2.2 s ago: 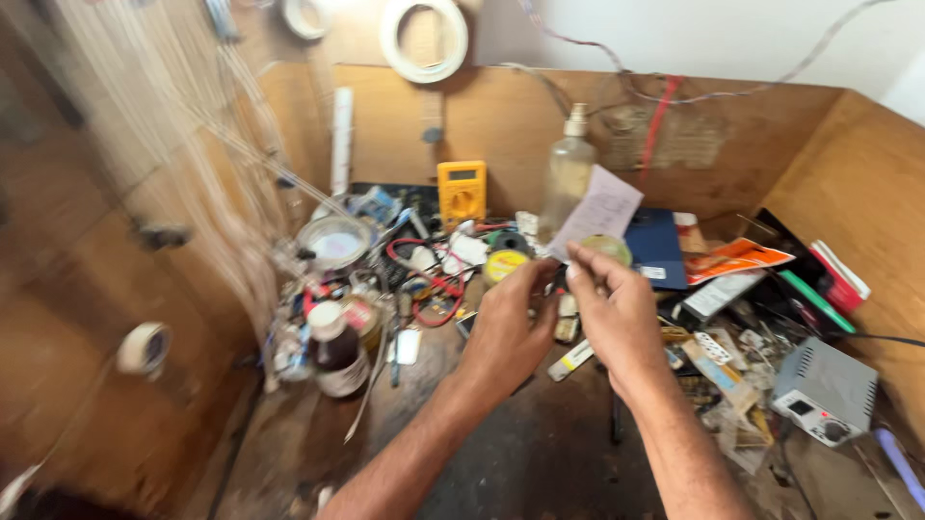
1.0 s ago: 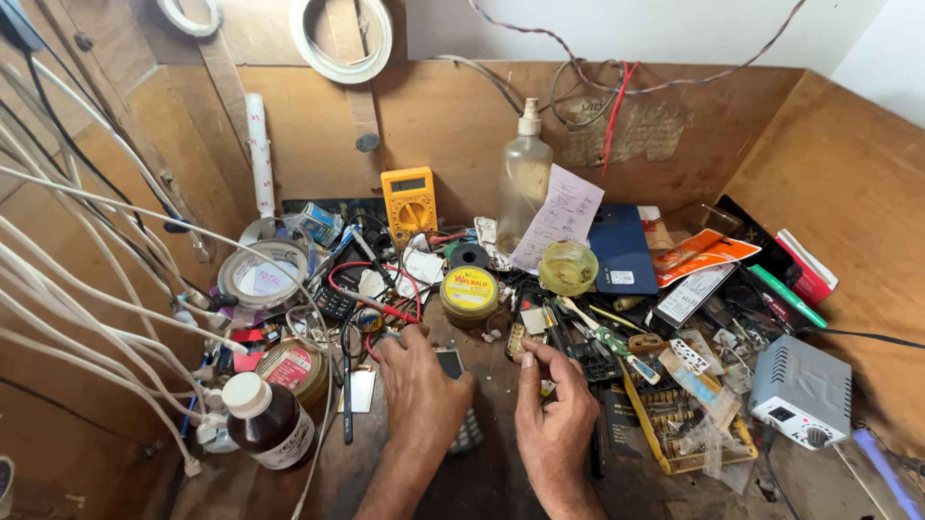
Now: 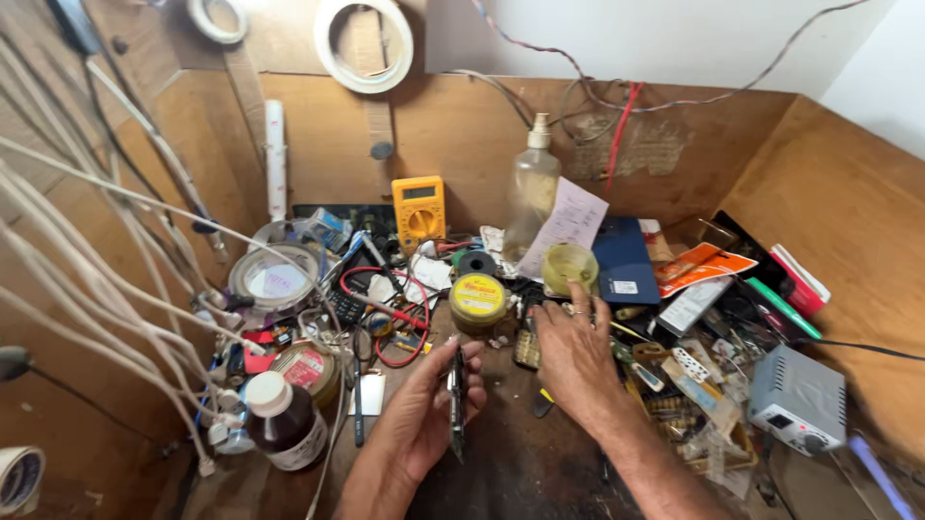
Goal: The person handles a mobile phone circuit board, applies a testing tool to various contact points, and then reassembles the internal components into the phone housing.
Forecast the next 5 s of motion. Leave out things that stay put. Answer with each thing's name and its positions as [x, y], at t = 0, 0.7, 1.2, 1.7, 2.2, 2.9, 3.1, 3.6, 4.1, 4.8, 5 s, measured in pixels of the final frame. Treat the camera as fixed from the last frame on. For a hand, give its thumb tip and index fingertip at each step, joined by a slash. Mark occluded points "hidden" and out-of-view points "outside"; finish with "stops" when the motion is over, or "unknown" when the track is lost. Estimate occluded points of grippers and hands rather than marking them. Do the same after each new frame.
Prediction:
blue phone circuit board: [457, 402] [467, 411] [472, 421] [474, 419] [467, 416] [466, 415] [465, 420] [462, 419] [454, 403] [460, 411] [449, 399]
metal shield cover with white label: hidden hidden hidden hidden hidden hidden hidden [487, 399] [464, 395] [461, 397] [454, 400]
small plain silver shield cover: hidden [460, 421] [479, 429] [480, 429] [476, 426] [473, 429] [473, 433] [474, 433] hidden hidden hidden
left hand: [450, 341]/[480, 346] [459, 365]/[469, 365] [461, 399]/[461, 381] [463, 398]/[461, 383] [447, 389]/[440, 355] [450, 398]/[437, 352] [450, 399]/[438, 355] [414, 376]/[433, 353] [401, 369]/[448, 367] [427, 384]/[445, 374] [431, 384]/[445, 369]
right hand: [556, 346]/[539, 306] [551, 349]/[533, 317] [562, 348]/[537, 327] [540, 318]/[547, 313] [507, 402]/[501, 364] [487, 433]/[489, 395] [496, 443]/[482, 396] [474, 430]/[487, 393] [450, 415]/[475, 386] [467, 420]/[484, 379] [446, 448]/[456, 394]

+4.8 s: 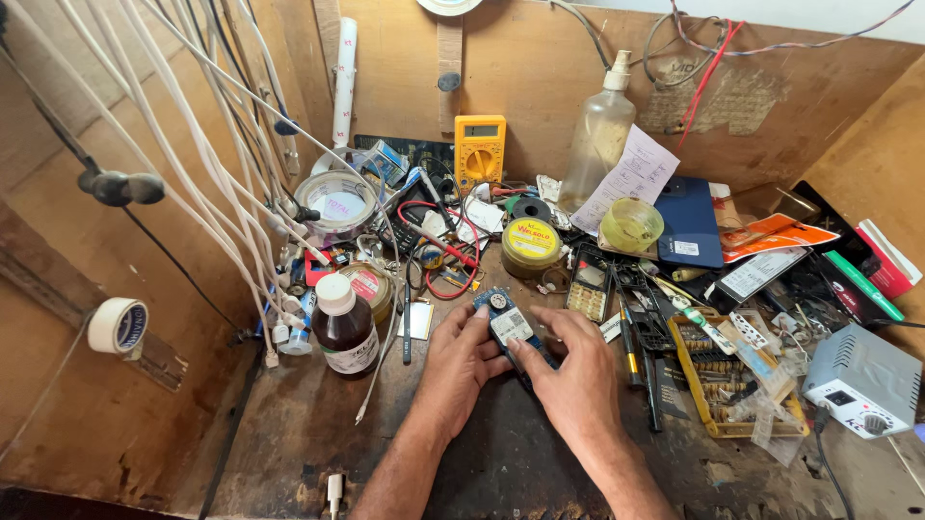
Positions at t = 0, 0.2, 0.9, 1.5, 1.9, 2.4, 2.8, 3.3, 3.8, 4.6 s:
blue phone circuit board: [513, 332] [501, 322] [518, 336] [521, 337] [533, 328] [519, 321] [514, 318] stops
metal shield cover with white label: [510, 326] [501, 329] [512, 326] [514, 324] [526, 314] [516, 317] stops
left hand: [479, 309]/[495, 305] [481, 311]/[495, 300] [504, 327]/[500, 306] [511, 331]/[507, 299] [493, 304]/[508, 290] [488, 301]/[495, 286] [497, 309]/[495, 291] [502, 315]/[494, 292] [504, 317]/[492, 286] [498, 314]/[487, 289]
right hand: [515, 347]/[535, 312] [495, 366]/[509, 319] [558, 323]/[549, 313] [534, 329]/[535, 330] [553, 320]/[548, 320] [520, 334]/[532, 308] [521, 335]/[524, 322] stops

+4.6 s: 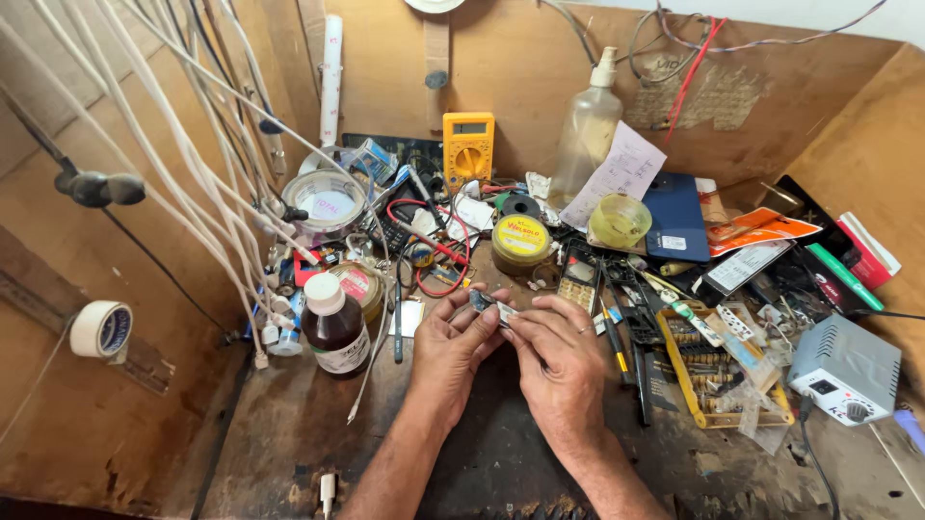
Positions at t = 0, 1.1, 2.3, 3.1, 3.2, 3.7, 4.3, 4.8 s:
blue phone circuit board: [504, 313] [515, 332] [517, 335] [513, 332] [520, 332] [515, 318] [501, 311] [509, 319]
left hand: [490, 311]/[480, 286] [497, 318]/[496, 290] [506, 327]/[497, 285] [499, 320]/[489, 284] [494, 313]/[492, 281] [486, 306]/[483, 281] [489, 311]/[482, 281] [481, 304]/[475, 277]
right hand: [509, 331]/[513, 317] [528, 312]/[525, 307] [523, 309]/[526, 311] [530, 317]/[528, 313] [536, 318]/[534, 307] [517, 332]/[529, 307] [507, 332]/[509, 317] [552, 321]/[555, 313]

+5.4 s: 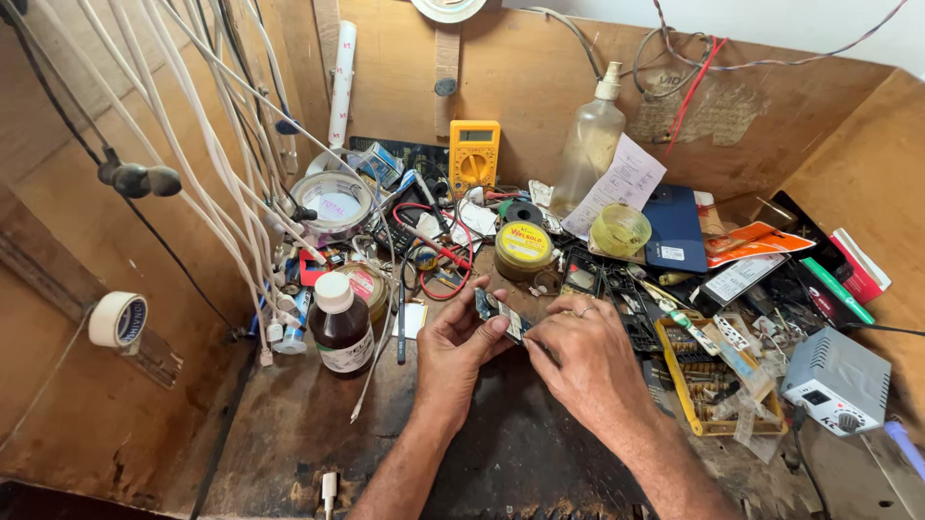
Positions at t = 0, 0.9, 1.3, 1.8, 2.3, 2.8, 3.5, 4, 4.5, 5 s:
blue phone circuit board: [509, 319] [503, 319] [504, 318] [507, 325] [513, 330] [507, 323] [522, 353] [517, 347] [514, 354] [516, 354]
metal shield cover with white label: [512, 321] [508, 322] [508, 321] [509, 327] [516, 333] [509, 325] [517, 341] stops
small plain silver shield cover: hidden hidden hidden hidden hidden [551, 344] [590, 341] hidden hidden hidden
red multimeter probe: [442, 251] [442, 251] [442, 251] [442, 251] [442, 251] [442, 251] [442, 251] [442, 251] [451, 236] [507, 309]
left hand: [502, 320]/[486, 278] [496, 319]/[481, 278] [495, 316]/[482, 277] [494, 316]/[492, 284] [505, 323]/[503, 288] [492, 315]/[487, 283] [504, 321]/[502, 303] [444, 252]/[432, 249] [443, 246]/[419, 235] [516, 310]/[500, 289]
right hand: [529, 349]/[535, 342] [531, 345]/[530, 337] [523, 354]/[532, 336] [524, 379]/[531, 343] [524, 385]/[506, 320] [531, 363]/[552, 346] [553, 329]/[556, 315] [531, 332]/[543, 314] [532, 333]/[537, 333] [544, 324]/[538, 318]

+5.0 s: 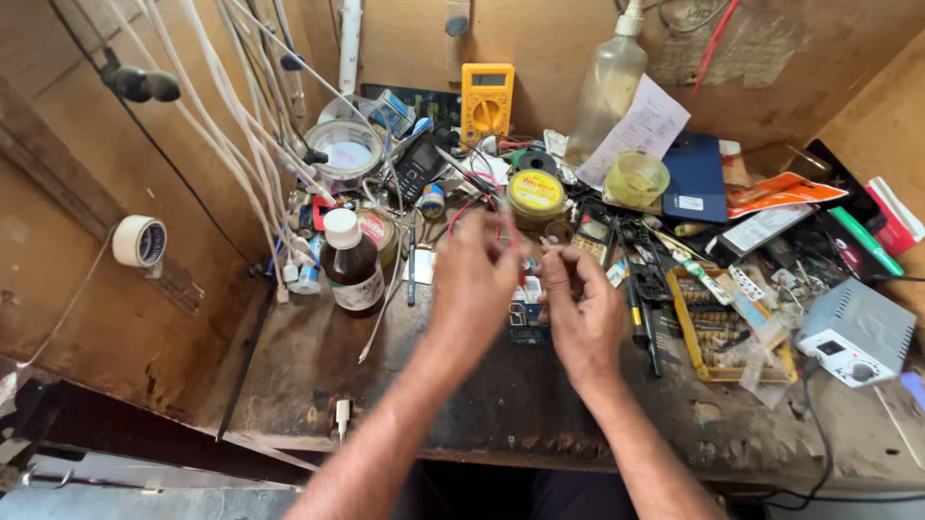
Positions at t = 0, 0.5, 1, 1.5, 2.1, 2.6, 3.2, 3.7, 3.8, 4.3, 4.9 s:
red multimeter probe: [510, 243] [558, 256] [571, 278] [575, 283] [564, 272] [561, 179] [574, 250] [565, 260] [566, 259] [566, 266] [567, 267]
black multimeter probe: hidden hidden hidden [470, 137] [484, 78] [485, 90] [464, 241] [468, 254] [467, 252] [465, 251] [462, 258]
left hand: [520, 246]/[505, 226] [470, 237]/[481, 216] [461, 170]/[457, 174] [481, 167]/[473, 163] [506, 88]/[477, 97] [496, 119]/[498, 87] [478, 253]/[478, 239] [484, 265]/[478, 248] [485, 265]/[479, 249] [485, 260]/[477, 249] [483, 269]/[475, 256]
right hand: [549, 261]/[543, 256] [564, 280]/[560, 264] [574, 272]/[566, 270] [573, 282]/[562, 277] [559, 275]/[553, 283] [551, 193]/[548, 205] [555, 271]/[551, 259] [538, 287]/[534, 277] stops

